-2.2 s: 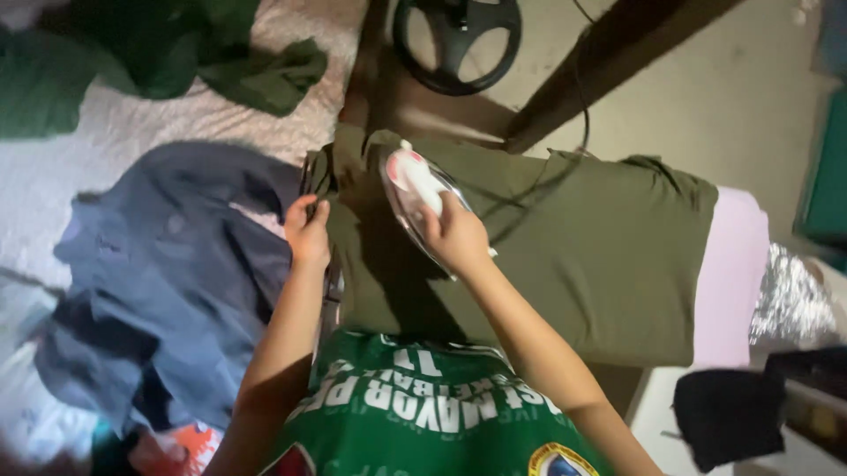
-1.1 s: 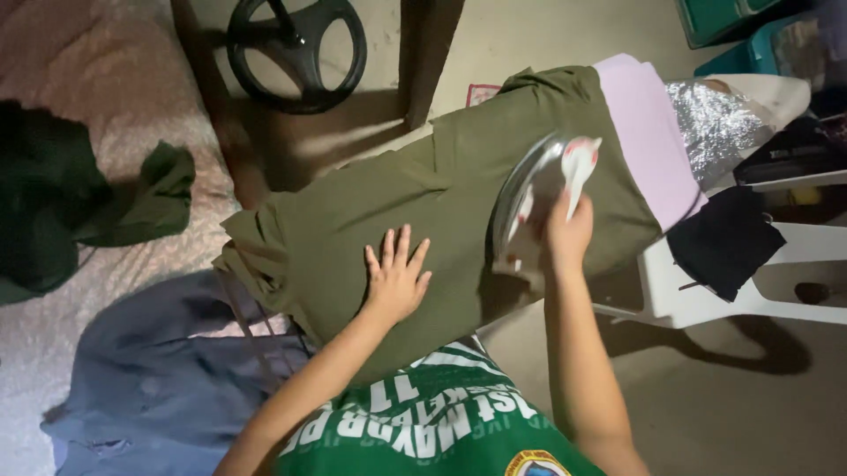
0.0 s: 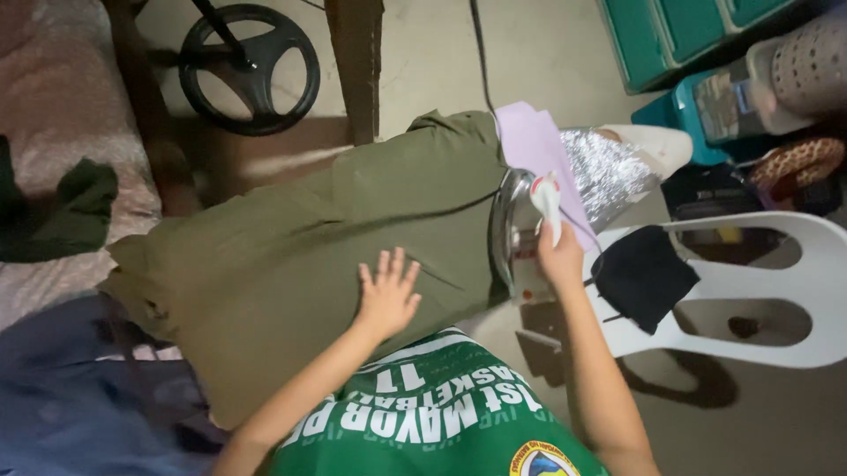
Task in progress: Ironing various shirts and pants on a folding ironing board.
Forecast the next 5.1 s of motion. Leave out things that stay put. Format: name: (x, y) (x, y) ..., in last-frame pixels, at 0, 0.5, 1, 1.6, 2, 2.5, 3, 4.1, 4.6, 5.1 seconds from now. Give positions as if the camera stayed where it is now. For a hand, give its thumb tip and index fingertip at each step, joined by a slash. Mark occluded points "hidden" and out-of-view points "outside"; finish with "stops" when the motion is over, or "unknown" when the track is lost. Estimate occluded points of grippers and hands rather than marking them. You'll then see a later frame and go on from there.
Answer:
white and chrome electric iron: (529, 231) (575, 177) (528, 123) stops
olive green shirt: (324, 251) (324, 251) (361, 260) (378, 253) (327, 151) (408, 293) (448, 268) (467, 170) (461, 187) (322, 296)
left hand: (415, 297)/(411, 262) (368, 309)/(351, 286) (233, 360)/(227, 368) (180, 324)/(185, 319) outside (210, 463)/(183, 449) (317, 411)/(308, 391) (430, 283)/(416, 278) (393, 303)/(388, 291) (186, 351)/(185, 341)
right hand: (545, 222)/(547, 222) (586, 158)/(596, 148) (535, 255)/(551, 237) (562, 113)/(550, 117) outside (675, 205)/(662, 190) (575, 273)/(581, 274) (454, 213)/(436, 186) (449, 212)/(422, 199) (466, 165)/(457, 155)

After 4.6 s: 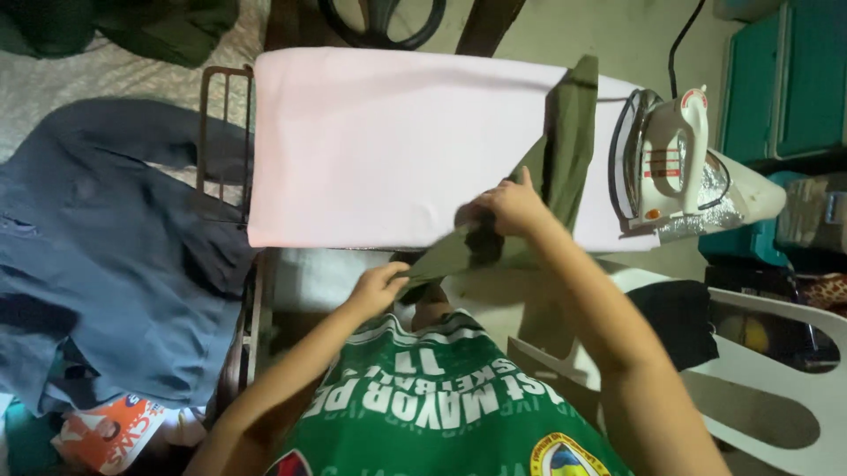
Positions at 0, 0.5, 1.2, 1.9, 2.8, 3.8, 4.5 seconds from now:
white and chrome electric iron: (671, 159) (671, 159) (671, 159) (671, 159) (613, 179) (379, 152) (360, 150)
olive green shirt: (523, 198) (339, 240) (370, 209) (340, 175) (328, 184) stops
left hand: (405, 279)/(405, 265) (190, 228)/(194, 217) (158, 184)/(161, 174) (215, 91)/(213, 80) (345, 167)/(340, 132) (330, 174)/(296, 89) (323, 179)/(290, 91)
right hand: (503, 217)/(482, 191) (540, 179)/(535, 166) (577, 179)/(571, 175) (494, 176)/(500, 152) (628, 178)/(653, 172) (406, 188)/(416, 190) (405, 185)/(413, 185)

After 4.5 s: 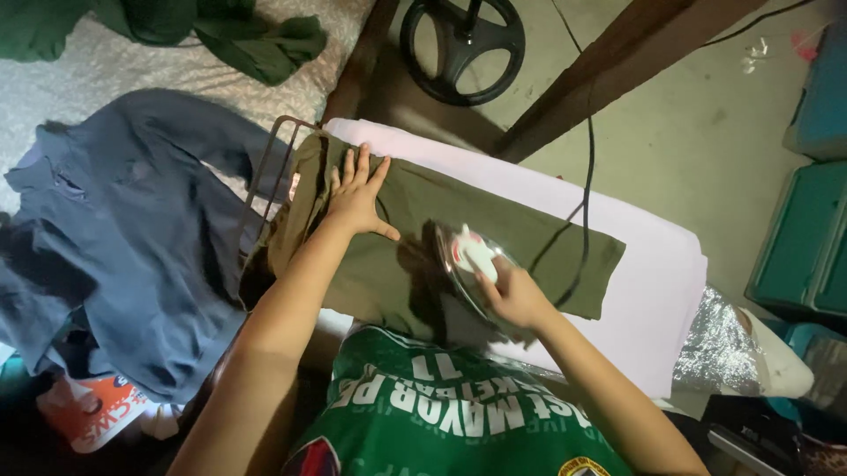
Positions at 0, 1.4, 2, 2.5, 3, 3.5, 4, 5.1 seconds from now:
white and chrome electric iron: (474, 271) (444, 229) (470, 237) (539, 300) (495, 223) (556, 303) (540, 264) (591, 310)
left hand: (395, 240)/(387, 155) (388, 236)/(374, 148) (388, 236)/(373, 147) (393, 208)/(371, 146) (391, 190)/(370, 142) stops
right hand: (477, 274)/(482, 273) (446, 222)/(456, 179) (468, 244)/(477, 202) (536, 308)/(549, 268) (486, 213)/(504, 176) (544, 297)/(566, 261) (533, 252)/(556, 218) (585, 302)/(619, 274)

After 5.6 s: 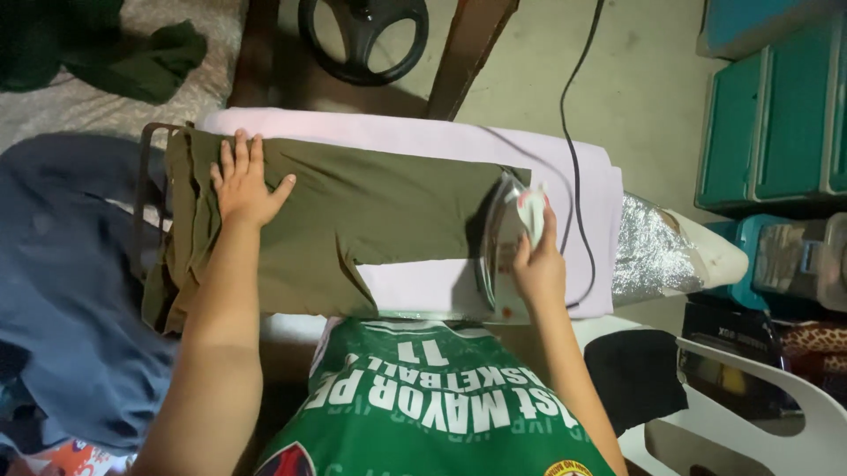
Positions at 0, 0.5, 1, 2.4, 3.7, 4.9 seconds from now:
white and chrome electric iron: (516, 245) (532, 220) (585, 254) (624, 230) (575, 234) (396, 175)
olive green shirt: (331, 222) (331, 222) (336, 230) (326, 246) (344, 205) (303, 203)
left hand: (292, 178)/(255, 133) (292, 179)/(256, 134) (274, 184)/(255, 151) (128, 109)/(125, 100) (384, 124)/(382, 110) (381, 125)/(376, 126)
right hand: (523, 236)/(550, 204) (544, 209)/(571, 179) (599, 238)/(631, 220) (542, 290)/(536, 285) (586, 232)/(592, 232) (406, 165)/(406, 174)

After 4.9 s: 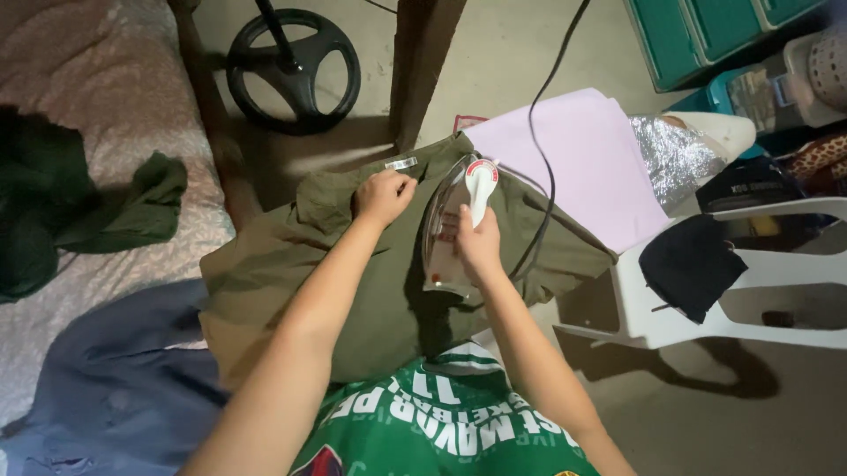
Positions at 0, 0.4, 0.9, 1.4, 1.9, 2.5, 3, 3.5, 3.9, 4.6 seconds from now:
white and chrome electric iron: (459, 222) (456, 246) (489, 194) (492, 210) (499, 215) (526, 177) (525, 246) (555, 157) (661, 162) (766, 180)
olive green shirt: (390, 284) (395, 277) (406, 269) (399, 267) (411, 265) (419, 263) (424, 252) (425, 262) (435, 260) (472, 259)
left hand: (416, 181)/(410, 184) (454, 149)/(445, 143) (446, 143)/(438, 147) (447, 141)/(434, 147) (446, 137)/(435, 142) (445, 138)/(433, 142) (446, 136)/(435, 142) (437, 139)/(428, 145) (416, 149)/(408, 145) (337, 175)/(327, 177)
right hand: (462, 208)/(462, 214) (456, 244)/(459, 250) (488, 187)/(487, 194) (488, 214)/(494, 215) (489, 213)/(490, 217) (515, 163)/(519, 167) (502, 256)/(505, 260) (524, 156)/(532, 150) (639, 176)/(626, 166) (550, 191)/(564, 158)

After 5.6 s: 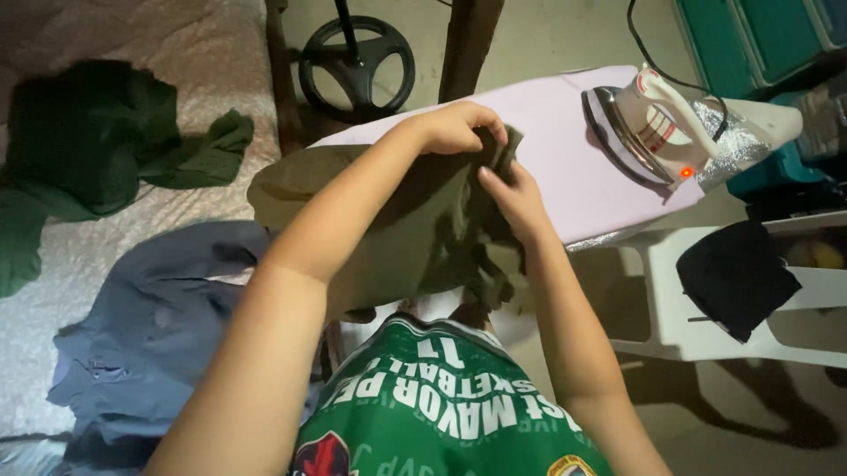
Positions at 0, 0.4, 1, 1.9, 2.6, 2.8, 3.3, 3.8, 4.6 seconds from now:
white and chrome electric iron: (651, 130) (651, 130) (651, 130) (651, 130) (651, 130) (651, 130) (625, 160) (528, 185) (485, 114)
olive green shirt: (410, 231) (406, 231) (377, 242) (529, 268) (425, 250) (413, 258) (424, 247) (425, 218) (416, 206)
left hand: (474, 149)/(501, 138) (341, 192)/(338, 177) (158, 135)/(162, 124) (364, 216)/(366, 218) (285, 185)/(279, 181) (324, 184)/(322, 169) (419, 200)/(422, 175) (431, 146)/(416, 149) (424, 133)/(415, 138)
right hand: (491, 174)/(494, 164) (528, 163)/(524, 158) (565, 213)/(547, 209) (753, 289)/(743, 281) (510, 161)/(521, 158) (509, 181)/(520, 163) (622, 205)/(635, 194) (518, 230)/(512, 233) (491, 143)/(496, 155)

